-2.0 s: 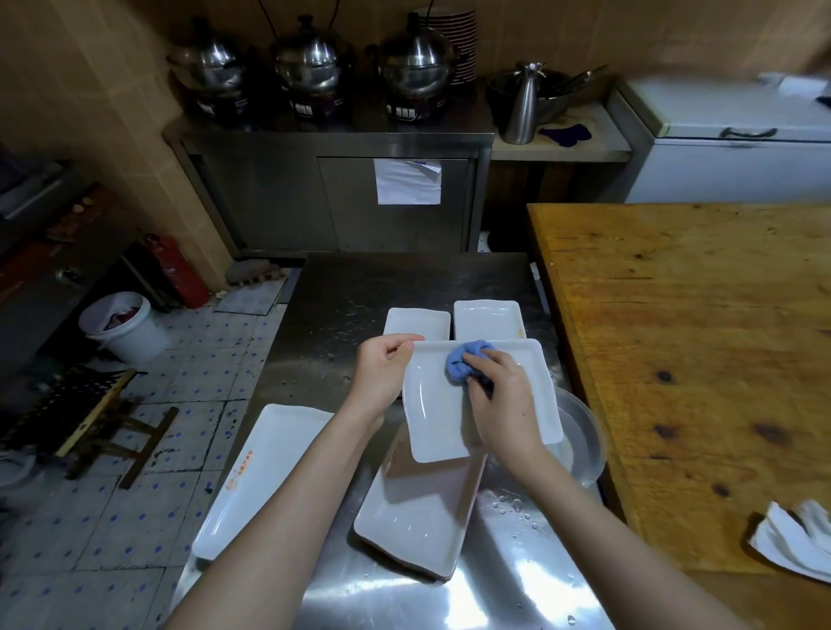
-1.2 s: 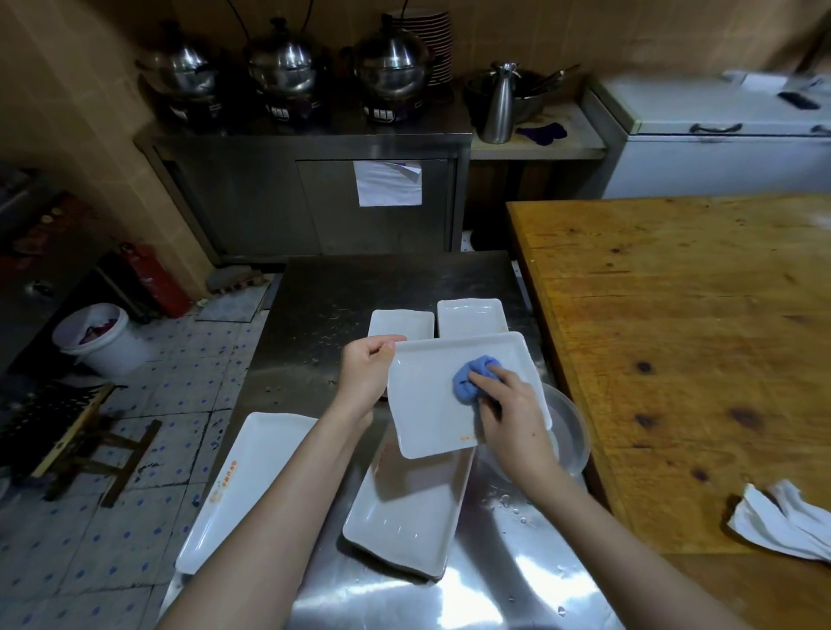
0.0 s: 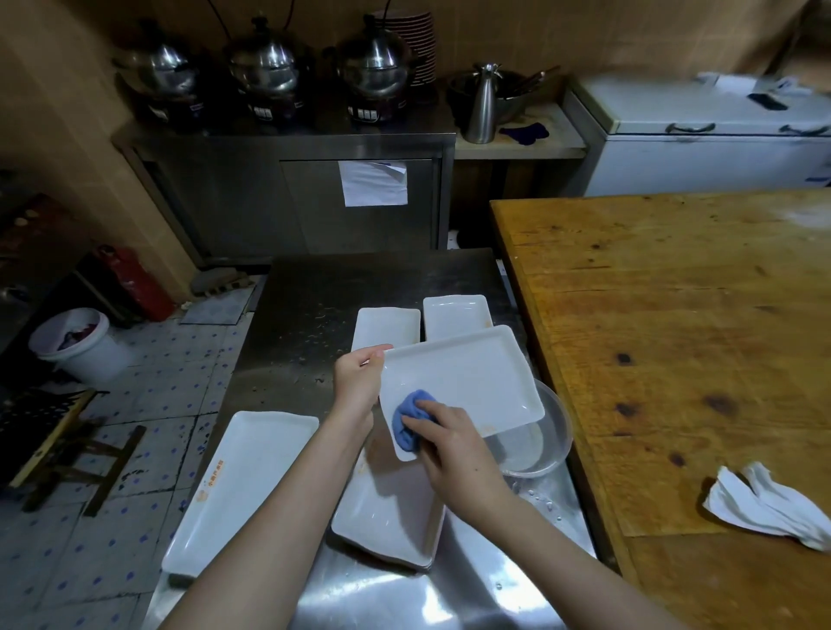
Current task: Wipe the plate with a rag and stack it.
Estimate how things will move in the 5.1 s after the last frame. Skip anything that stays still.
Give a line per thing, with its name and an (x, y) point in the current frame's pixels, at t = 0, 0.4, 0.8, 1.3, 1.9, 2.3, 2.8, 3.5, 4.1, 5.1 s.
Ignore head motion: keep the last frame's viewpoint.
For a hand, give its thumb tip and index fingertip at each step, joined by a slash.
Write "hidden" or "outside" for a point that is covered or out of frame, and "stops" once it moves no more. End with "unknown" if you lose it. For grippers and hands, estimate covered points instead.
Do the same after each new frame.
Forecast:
blue rag: (413, 418) (412, 392) (415, 427) (481, 404) (434, 384) (390, 384) (424, 389) (468, 373) (501, 386) (516, 390)
white rectangular plate: (460, 388) (476, 401) (460, 392) (436, 404) (422, 402) (422, 397) (392, 387) (364, 333) (382, 342) (386, 343)
left hand: (378, 352)/(390, 348) (390, 354)/(403, 354) (373, 352)/(387, 351) (358, 360)/(373, 355) (342, 360)/(354, 358) (337, 359)/(348, 355) (313, 358)/(326, 352) (311, 358)/(314, 349) (343, 376)/(346, 362) (382, 367)/(391, 359)
right hand: (422, 441)/(403, 424) (421, 412)/(403, 389) (431, 447)/(409, 429) (487, 427)/(477, 409) (447, 398)/(435, 380) (400, 400)/(385, 383) (438, 405)/(421, 384) (484, 388)/(467, 367) (511, 381)/(494, 367) (505, 390)/(502, 376)

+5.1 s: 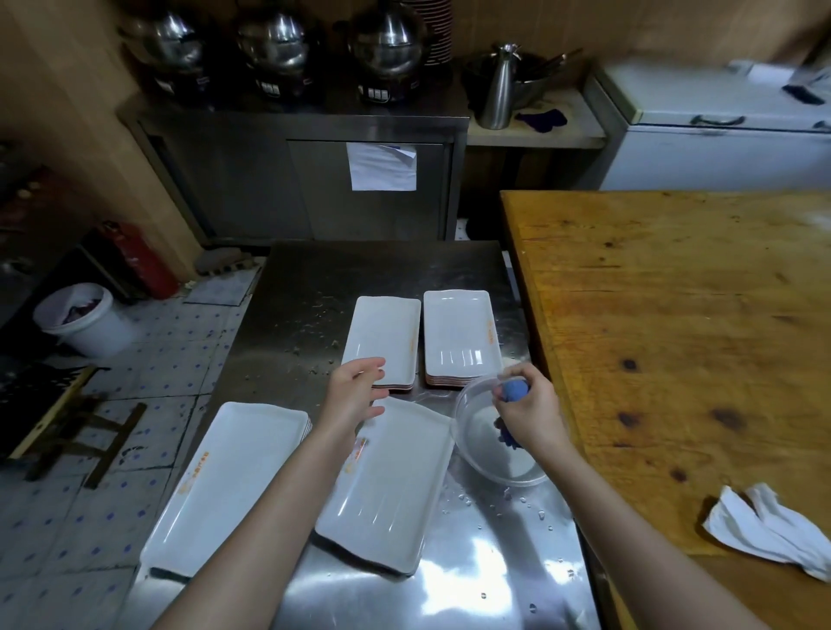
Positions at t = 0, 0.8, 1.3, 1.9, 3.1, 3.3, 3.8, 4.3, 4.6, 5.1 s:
blue rag: (513, 396) (517, 388) (518, 390) (530, 383) (526, 380) (523, 379) (519, 406) (515, 431) (534, 433) (558, 435)
left hand: (373, 366)/(383, 358) (380, 361)/(392, 361) (376, 357)/(394, 359) (382, 360)/(397, 361) (375, 356)/(396, 361) (372, 355)/(389, 359) (375, 368)/(388, 372) (387, 366)/(399, 366) (415, 359)/(420, 362) (429, 364)/(422, 361)
right hand: (501, 396)/(499, 381) (500, 357)/(514, 399) (481, 377)/(515, 395) (505, 385)/(504, 372) (506, 362)/(521, 393) (498, 363)/(516, 393) (493, 382)/(491, 419) (497, 409)/(496, 439) (518, 409)/(517, 434) (541, 410)/(542, 431)

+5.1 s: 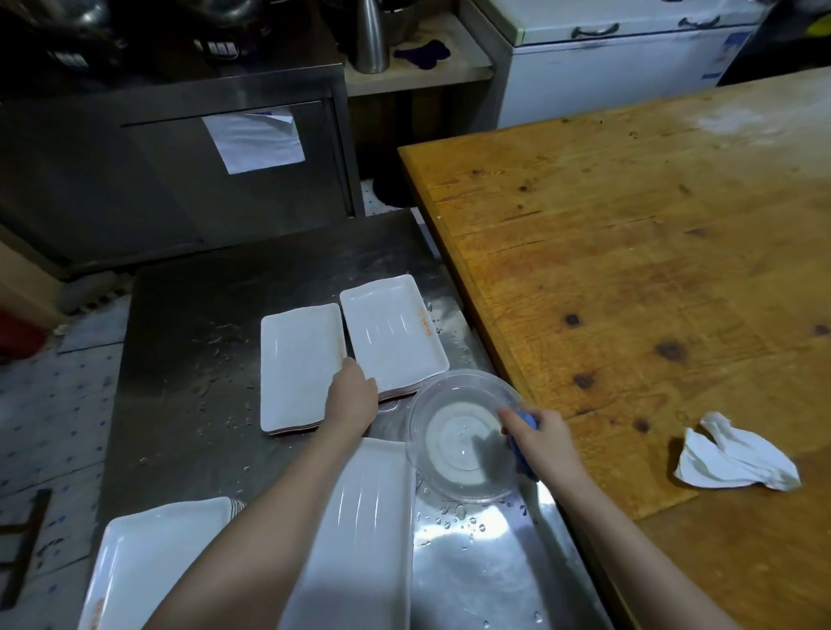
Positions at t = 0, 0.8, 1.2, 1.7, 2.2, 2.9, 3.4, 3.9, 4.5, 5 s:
blue rag: (525, 434) (540, 435) (546, 430) (476, 437) (427, 380) (380, 387) (338, 417) (427, 374) (343, 458) (415, 408)
white rectangular plate: (393, 333) (355, 346) (341, 358) (358, 423) (372, 432) (385, 438) (394, 435) (370, 433) (372, 412) (346, 429)
left hand: (365, 381)/(357, 379) (321, 402)/(330, 371) (258, 374)/(277, 356) (279, 363)/(288, 361) (277, 382)/(299, 382) (269, 398)/(304, 399) (281, 388)/(307, 396) (261, 394)/(296, 387) (258, 386)/(283, 379) (237, 401)/(268, 391)
right hand: (500, 410)/(506, 434) (517, 413)/(523, 441) (519, 400)/(526, 431) (459, 393)/(462, 396) (430, 384)/(432, 344) (388, 407)/(380, 377) (351, 444)/(332, 412) (440, 398)/(427, 367) (364, 479)/(343, 459) (433, 425)/(416, 405)

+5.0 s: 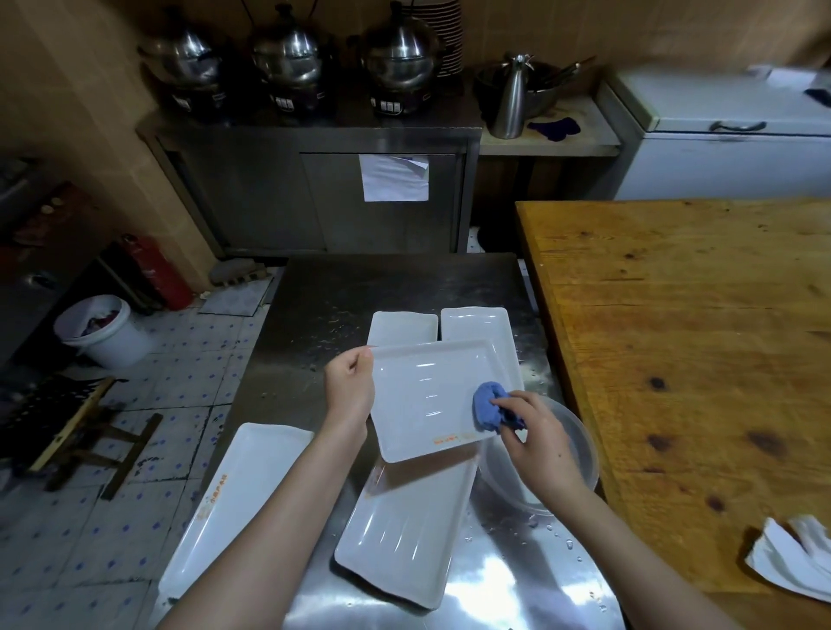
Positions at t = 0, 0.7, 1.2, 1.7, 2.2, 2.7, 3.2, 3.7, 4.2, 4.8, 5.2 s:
blue rag: (492, 407) (521, 412) (531, 421) (532, 426) (534, 418) (528, 401) (515, 407) (517, 414) (535, 409) (563, 407) (563, 407)
white rectangular plate: (438, 399) (385, 352) (393, 347) (406, 334) stops
white rectangular plate: (478, 327) (478, 327) (478, 327) (478, 327) (478, 327) (478, 327) (478, 327) (478, 327) (478, 327) (478, 327) (522, 296)
left hand: (362, 355)/(384, 355) (331, 372)/(339, 366) (345, 380)/(347, 375) (361, 391)/(364, 381) (448, 385)/(453, 377) (509, 385)/(510, 384) (505, 403)/(506, 391) (491, 407)/(494, 398) (448, 392)/(449, 388) (449, 391)/(444, 387) (441, 387)/(439, 387)
right hand: (504, 425)/(494, 404) (535, 424)/(534, 413) (547, 434)/(546, 421) (546, 439)/(546, 426) (549, 429)/(550, 419) (542, 413)/(543, 405) (516, 411)/(531, 389) (518, 414)/(525, 395) (536, 413)/(543, 390) (566, 411)/(572, 390) (566, 411)/(570, 390)

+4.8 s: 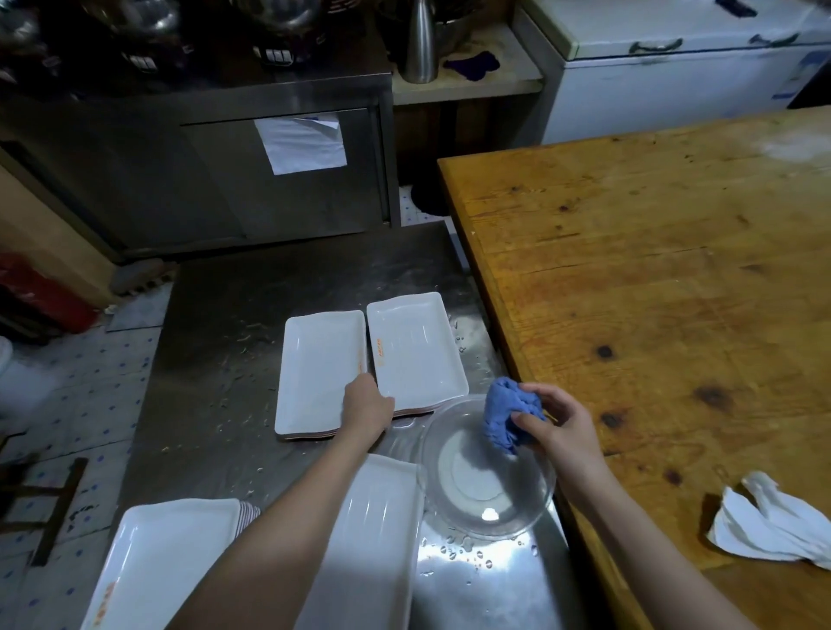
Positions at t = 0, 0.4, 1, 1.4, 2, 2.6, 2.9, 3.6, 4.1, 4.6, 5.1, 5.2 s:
blue rag: (510, 413) (510, 413) (514, 421) (503, 421) (461, 439) (457, 408) (432, 408) (452, 388) (353, 443) (442, 408) (373, 471) (398, 450)
white rectangular plate: (415, 351) (415, 353) (385, 350) (378, 390) (362, 436) (365, 437) (394, 444) (385, 441) (399, 434) (391, 442) (410, 428) (402, 426)
left hand: (387, 403)/(379, 403) (376, 402)/(373, 404) (334, 388)/(349, 379) (296, 389)/(316, 395) (285, 378)/(295, 414) (303, 375)/(306, 375) (325, 386)/(332, 386) (304, 389)/(328, 398) (305, 387)/(325, 386) (292, 400)/(318, 413) (297, 391)/(317, 389) (293, 392)/(316, 390)
right hand: (514, 417)/(518, 392) (514, 417)/(516, 392) (518, 426)/(522, 400) (506, 424)/(511, 395) (462, 440)/(466, 415) (458, 407)/(481, 379) (433, 402)/(447, 380) (455, 379)/(462, 357) (359, 447)/(347, 418) (445, 405)/(443, 372) (387, 484)/(372, 445) (410, 462)/(400, 428)

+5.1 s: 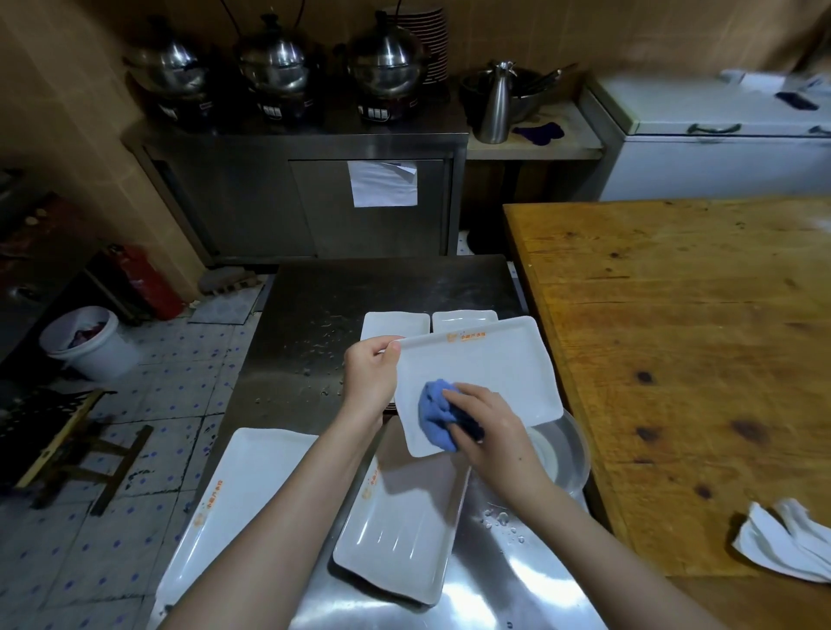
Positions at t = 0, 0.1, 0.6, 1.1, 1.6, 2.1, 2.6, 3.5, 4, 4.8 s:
blue rag: (443, 413) (462, 404) (457, 402) (486, 395) (424, 414) (511, 371) (420, 404) (512, 391) (530, 404) (525, 409)
white rectangular plate: (476, 383) (470, 381) (461, 379) (463, 382) (466, 378) (452, 382) (455, 381) (376, 343) (385, 355) (393, 350)
left hand: (394, 343)/(409, 343) (390, 344)/(408, 344) (381, 340)/(397, 340) (383, 344)/(402, 346) (384, 345)/(396, 346) (372, 352)/(393, 347) (376, 355)/(388, 352) (327, 367)/(322, 355) (348, 389)/(340, 376) (396, 383)/(397, 375)
right hand: (452, 425)/(445, 393) (471, 415)/(466, 386) (458, 415)/(458, 383) (488, 412)/(485, 382) (425, 435)/(418, 402) (511, 381)/(514, 350) (422, 417)/(412, 382) (510, 394)/(511, 369) (526, 409)/(530, 383) (521, 412)/(525, 386)

